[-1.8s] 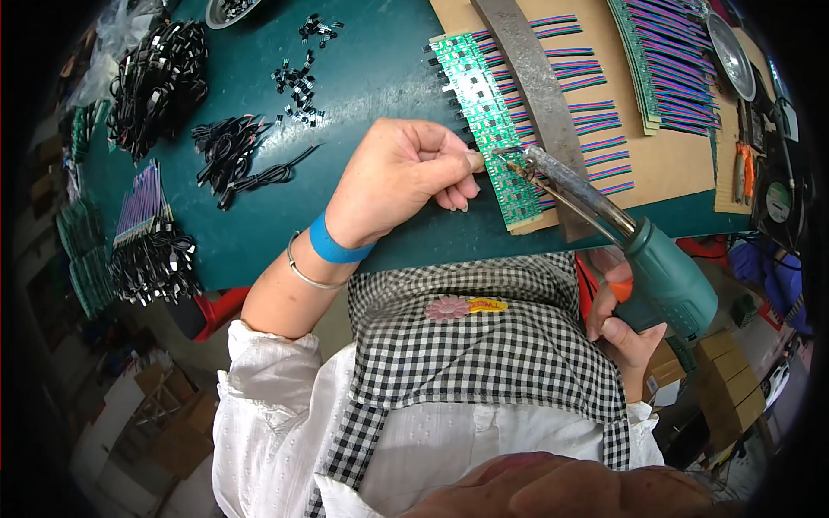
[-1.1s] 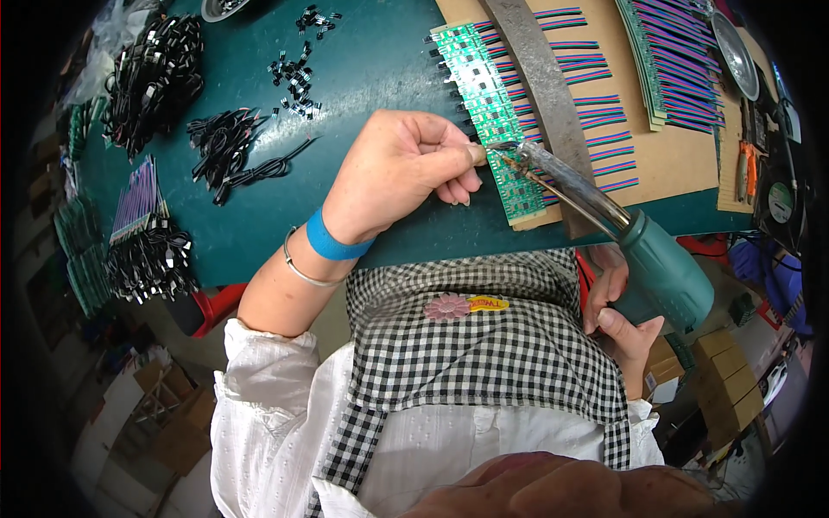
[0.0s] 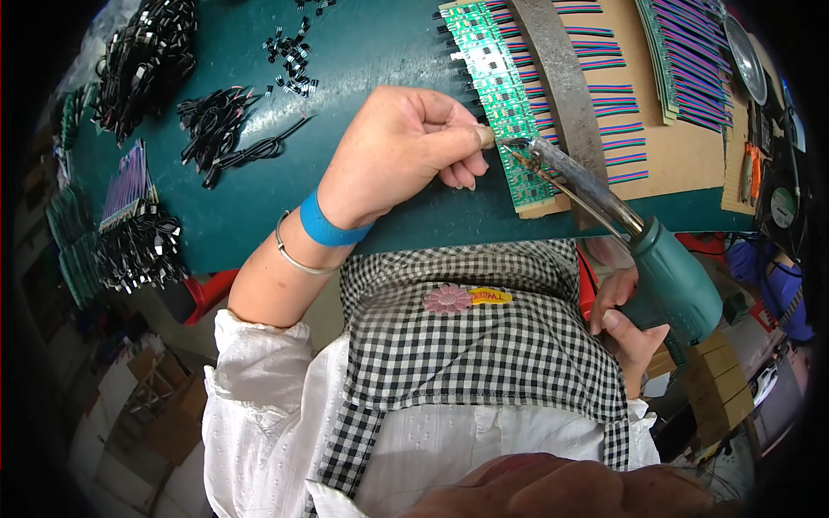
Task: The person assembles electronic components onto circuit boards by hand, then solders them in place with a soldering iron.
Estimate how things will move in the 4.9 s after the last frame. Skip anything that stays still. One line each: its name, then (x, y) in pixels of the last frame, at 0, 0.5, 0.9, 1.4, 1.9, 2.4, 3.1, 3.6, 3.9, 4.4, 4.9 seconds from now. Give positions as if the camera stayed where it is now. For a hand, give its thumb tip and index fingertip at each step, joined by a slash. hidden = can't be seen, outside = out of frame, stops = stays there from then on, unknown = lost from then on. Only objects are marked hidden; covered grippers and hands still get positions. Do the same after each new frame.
green soldering gun with orange trigger: (662, 264) (675, 254) (698, 247) (805, 248) (798, 227) (779, 239) (727, 216) (659, 182) (660, 184) (619, 196) (641, 201)
small black electronic component: hidden hidden hidden hidden hidden hidden hidden (577, 286) (581, 281) (552, 254) (519, 231)
left hand: (483, 134)/(486, 144) (489, 132)/(489, 144) (489, 130)/(489, 142) (474, 133)/(471, 147) (447, 125)/(455, 130) (271, 89)/(265, 80) (364, 102)/(367, 90) (551, 304)/(589, 310) (556, 303)/(591, 303) (543, 266)/(542, 249) (511, 230)/(510, 229)
right hand: (605, 312)/(623, 288) (618, 306)/(630, 246) (648, 305)/(652, 237) (780, 240)/(788, 197) (755, 203)/(754, 197) (725, 249)/(742, 199) (666, 271)/(687, 193) (586, 279)/(619, 183) (586, 270)/(617, 184) (561, 254)/(576, 237) (573, 245)/(603, 200)

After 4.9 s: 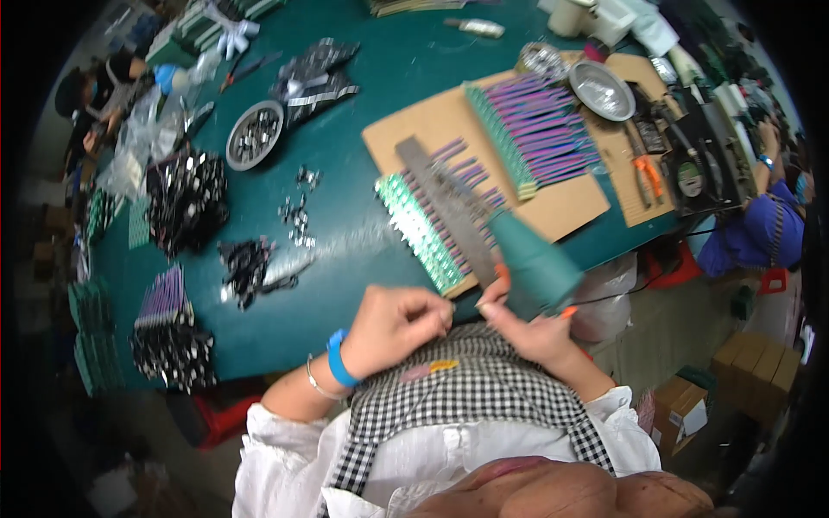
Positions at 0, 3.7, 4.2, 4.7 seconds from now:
green soldering gun with orange trigger: (527, 259) (578, 296) (580, 300) (585, 290)
small black electronic component: (451, 311) hidden (430, 260) hidden
right hand: (489, 308)/(497, 271) (544, 349)/(550, 315) (544, 348)/(553, 318) (555, 346)/(552, 308)

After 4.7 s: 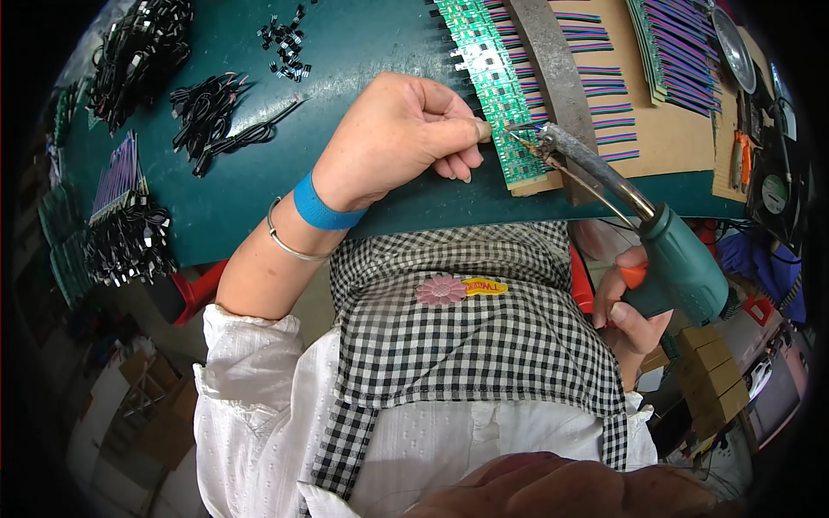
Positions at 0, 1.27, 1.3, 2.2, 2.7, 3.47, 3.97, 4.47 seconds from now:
green soldering gun with orange trigger: (675, 254) (793, 201) (793, 206) (742, 199) (683, 168) (633, 164) (614, 179) (678, 231)
small black electronic component: hidden hidden hidden (257, 50) (585, 206) (559, 215) (537, 231) (485, 138)
right hand: (620, 305)/(626, 251) (750, 183)/(747, 179) (749, 200)/(742, 205) (692, 240)/(705, 175) (585, 228)/(641, 146) (565, 219)/(607, 152) (555, 229)/(579, 183) (628, 274)/(648, 208)

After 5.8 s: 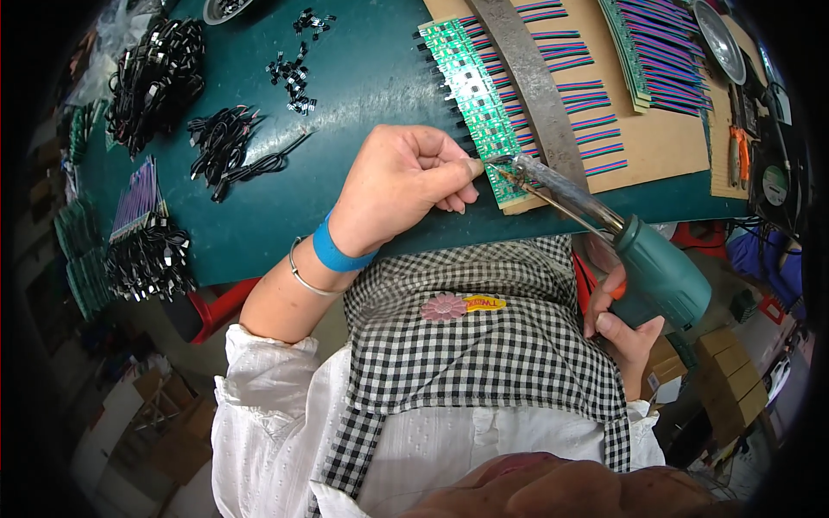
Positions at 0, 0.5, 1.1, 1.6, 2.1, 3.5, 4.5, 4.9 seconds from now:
green soldering gun with orange trigger: (650, 263) (650, 269) (675, 270) (687, 257) (679, 243) (613, 175) (681, 276) (668, 283)
small black electronic component: hidden hidden hidden hidden hidden (533, 239) (486, 181) (491, 181)
left hand: (476, 166)/(473, 175) (476, 163)/(475, 174) (477, 161)/(476, 173) (478, 163)/(478, 170) (327, 107)/(310, 105) (529, 259)/(530, 241) (478, 180)/(476, 188) (486, 179)/(477, 188)
right hand: (601, 314)/(613, 274) (596, 315)/(614, 286) (618, 323)/(627, 261) (634, 315)/(644, 243) (629, 302)/(637, 234) (540, 240)/(578, 172) (624, 323)/(646, 257) (617, 332)/(630, 274)

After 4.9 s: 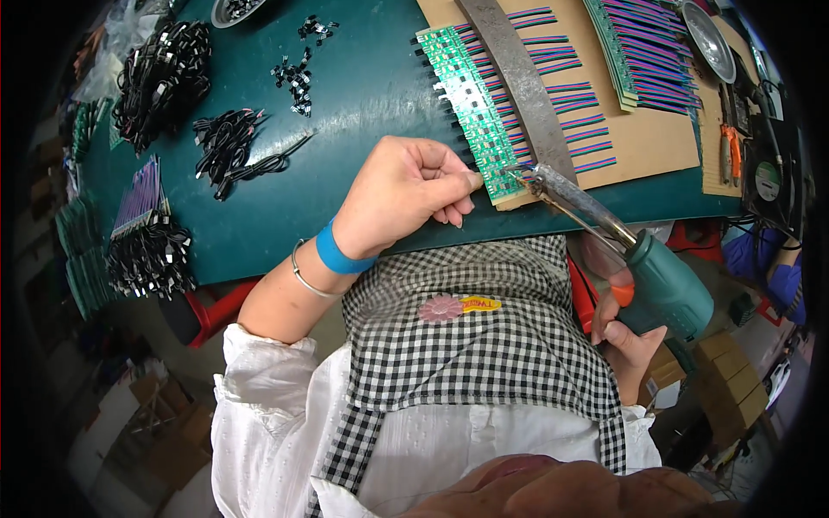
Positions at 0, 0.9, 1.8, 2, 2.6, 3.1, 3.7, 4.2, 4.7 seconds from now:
green soldering gun with orange trigger: (658, 276) (641, 268) (660, 274) (663, 271) (680, 256) (674, 252) (671, 245) (635, 203) (625, 213)
small black electronic component: hidden hidden hidden hidden hidden hidden (298, 103) (541, 274) (545, 276)
right hand: (609, 325)/(621, 269) (594, 317)/(606, 281) (607, 321)/(618, 280) (612, 323)/(618, 267) (631, 310)/(639, 243) (622, 307)/(630, 239) (618, 303)/(625, 234) (564, 276)/(586, 198) (544, 276)/(577, 199)

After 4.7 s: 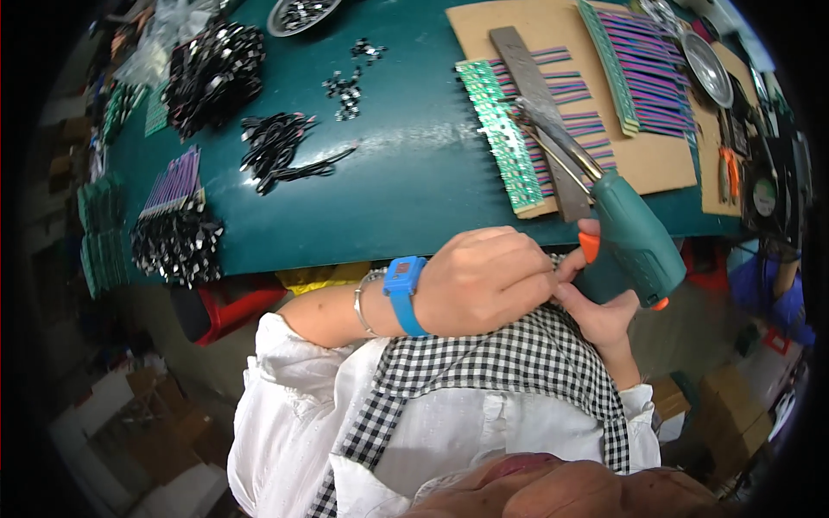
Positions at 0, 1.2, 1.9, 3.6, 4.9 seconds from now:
green soldering gun with orange trigger: (627, 228) (635, 242) (663, 287) (649, 287) (671, 289)
small black electronic component: (556, 281) (516, 237) (508, 209) hidden hidden
left hand: (535, 297)/(550, 280) (506, 244)/(509, 244) (501, 205)/(499, 215) unknown
right hand: (555, 283)/(586, 216) (571, 287)/(595, 223) (621, 329)/(629, 277) (609, 327)/(618, 301) (629, 337)/(628, 289)

